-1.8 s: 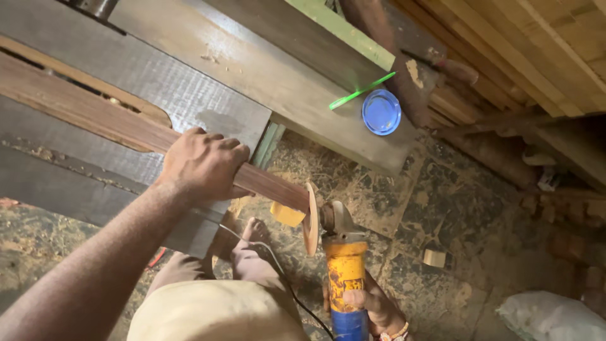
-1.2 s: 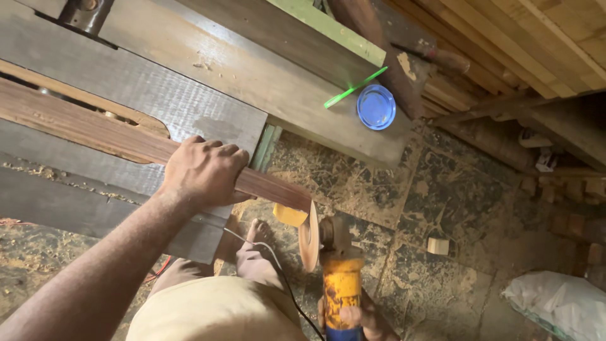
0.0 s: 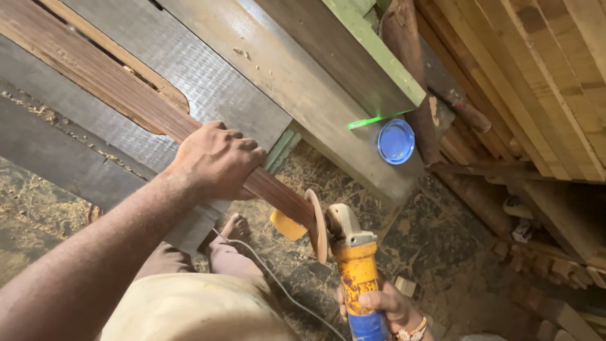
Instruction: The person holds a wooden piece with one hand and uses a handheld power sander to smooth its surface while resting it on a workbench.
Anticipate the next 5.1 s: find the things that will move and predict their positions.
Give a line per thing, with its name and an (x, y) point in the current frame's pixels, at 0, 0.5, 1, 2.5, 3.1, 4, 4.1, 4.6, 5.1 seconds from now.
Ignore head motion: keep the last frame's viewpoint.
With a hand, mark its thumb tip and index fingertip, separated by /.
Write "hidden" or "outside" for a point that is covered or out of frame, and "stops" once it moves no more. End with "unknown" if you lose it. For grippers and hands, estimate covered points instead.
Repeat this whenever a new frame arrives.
long brown wooden piece with yellow end block: (150, 108) (152, 113) (161, 106) (166, 108) (163, 105) (165, 105) (163, 105) (151, 103) (150, 105)
yellow and blue angle grinder with sanding disc: (356, 264) (357, 270) (343, 285) (314, 290) (314, 288) (301, 290) (304, 282) (326, 282) (334, 286)
left hand: (256, 201)/(248, 161) (253, 194)/(245, 163) (257, 191)/(252, 158) (255, 187)/(249, 154) (258, 190)/(251, 157) (256, 186)/(247, 152) (254, 186)/(248, 153) (251, 191)/(242, 158) (243, 181)/(242, 159)
right hand: (364, 300)/(342, 285) (366, 308)/(344, 281) (347, 323)/(326, 293) (309, 325)/(294, 299) (307, 324)/(294, 294) (291, 324)/(279, 300) (295, 316)/(276, 301) (326, 317)/(311, 290) (337, 326)/(319, 287)

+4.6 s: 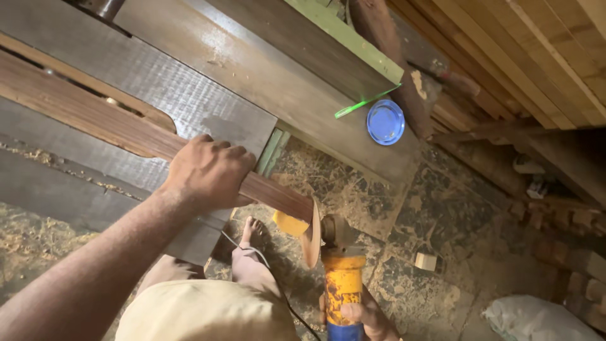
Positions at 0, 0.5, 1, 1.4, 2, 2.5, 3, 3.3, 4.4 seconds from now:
yellow and blue angle grinder with sanding disc: (343, 275) (351, 278) (351, 273) (356, 269) (359, 264) (364, 267) (366, 257) (371, 260) (349, 273)
left hand: (254, 201)/(240, 170) (245, 192)/(241, 171) (250, 200)/(237, 176) (253, 208)/(237, 175) (254, 202)/(234, 179) (257, 203)/(232, 181) (256, 207)/(237, 178) (256, 203)/(236, 179) (253, 208)/(240, 174)
right hand: (348, 309)/(330, 284) (359, 317)/(337, 280) (356, 309)/(336, 280) (363, 306)/(340, 283) (372, 298)/(347, 271) (377, 306)/(349, 286) (380, 293)/(356, 278) (384, 297)/(359, 284) (357, 308)/(337, 276)

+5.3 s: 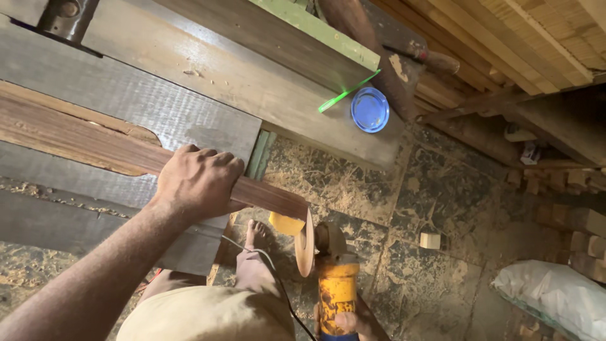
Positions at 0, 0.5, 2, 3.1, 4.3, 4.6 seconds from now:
long brown wooden piece with yellow end block: (131, 152) (127, 154) (115, 159) (121, 154) (115, 154) (112, 156)
yellow and blue angle grinder with sanding disc: (337, 281) (345, 274) (358, 255) (348, 270) (314, 285) (309, 284)
left hand: (249, 205)/(232, 174) (246, 211)/(229, 177) (243, 216)/(222, 185) (240, 205)/(224, 179) (240, 208)/(220, 172) (240, 208)/(221, 171)
right hand: (340, 316)/(325, 287) (351, 309)/(332, 288) (374, 288)/(347, 259) (357, 310)/(335, 280) (310, 321)/(292, 304) (305, 320)/(291, 296)

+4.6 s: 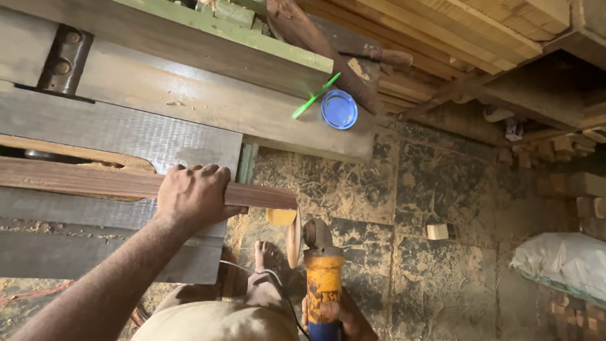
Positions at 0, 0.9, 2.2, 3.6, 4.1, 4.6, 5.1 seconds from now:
long brown wooden piece with yellow end block: (125, 183) (122, 183) (127, 187) (104, 161) (128, 168) (144, 170) (144, 171)
yellow and blue angle grinder with sanding disc: (324, 274) (319, 277) (358, 262) (387, 305) (365, 272) (353, 254) (355, 247)
left hand: (245, 211)/(221, 182) (240, 210)/(219, 182) (246, 212)/(226, 180) (246, 204)/(248, 158) (256, 213)/(239, 186) (252, 209)/(244, 180) (252, 207)/(241, 181)
right hand: (326, 307)/(310, 290) (320, 313)/(307, 289) (376, 291)/(351, 276) (381, 327)/(364, 305) (370, 304)/(347, 286) (359, 275)/(337, 258) (362, 266)/(341, 255)

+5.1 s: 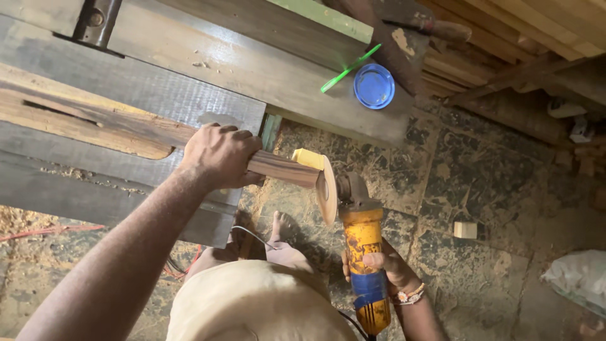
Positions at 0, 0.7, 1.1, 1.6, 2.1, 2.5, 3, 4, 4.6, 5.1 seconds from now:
long brown wooden piece with yellow end block: (154, 128) (155, 120) (151, 124) (149, 124) (157, 126) (161, 126) (158, 125) (155, 128) (149, 116) (152, 120)
yellow and blue angle grinder with sanding disc: (363, 237) (371, 229) (375, 225) (373, 222) (361, 233) (350, 242) (339, 249) (344, 238) (362, 231) (364, 230)
left hand: (259, 180)/(252, 151) (255, 183)/(247, 152) (255, 185)/(243, 156) (253, 187)/(243, 156) (255, 182)/(245, 151) (258, 181)/(245, 153) (255, 182)/(248, 152) (252, 180)/(243, 151) (247, 188)/(243, 157) (246, 184)/(241, 159)
right hand: (367, 258)/(347, 242) (381, 253)/(358, 238) (387, 248)/(363, 235) (383, 244)/(362, 236) (366, 256)/(346, 242) (350, 263)/(332, 252) (336, 271)/(323, 253) (344, 257)/(328, 244) (371, 255)/(351, 241) (372, 252)/(351, 240)

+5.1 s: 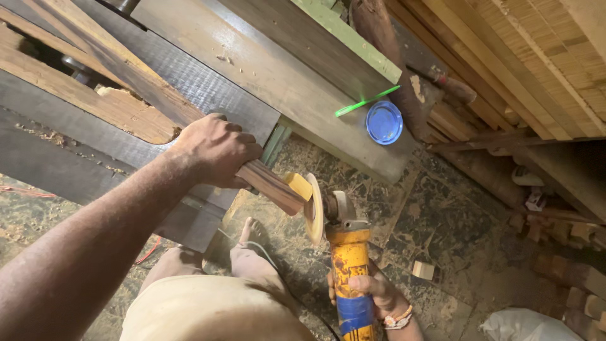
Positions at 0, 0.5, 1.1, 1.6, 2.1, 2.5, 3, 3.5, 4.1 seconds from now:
yellow and blue angle grinder with sanding disc: (349, 256) (328, 263) (307, 274) (304, 279) (306, 273) (313, 274) (317, 275) (325, 268) (337, 268)
right hand: (354, 279)/(334, 262) (326, 287)/(310, 269) (298, 297)/(285, 278) (294, 302)/(284, 280) (299, 294)/(288, 273) (308, 298)/(294, 278) (313, 304)/(300, 283) (323, 294)/(309, 275) (339, 297)/(323, 276)

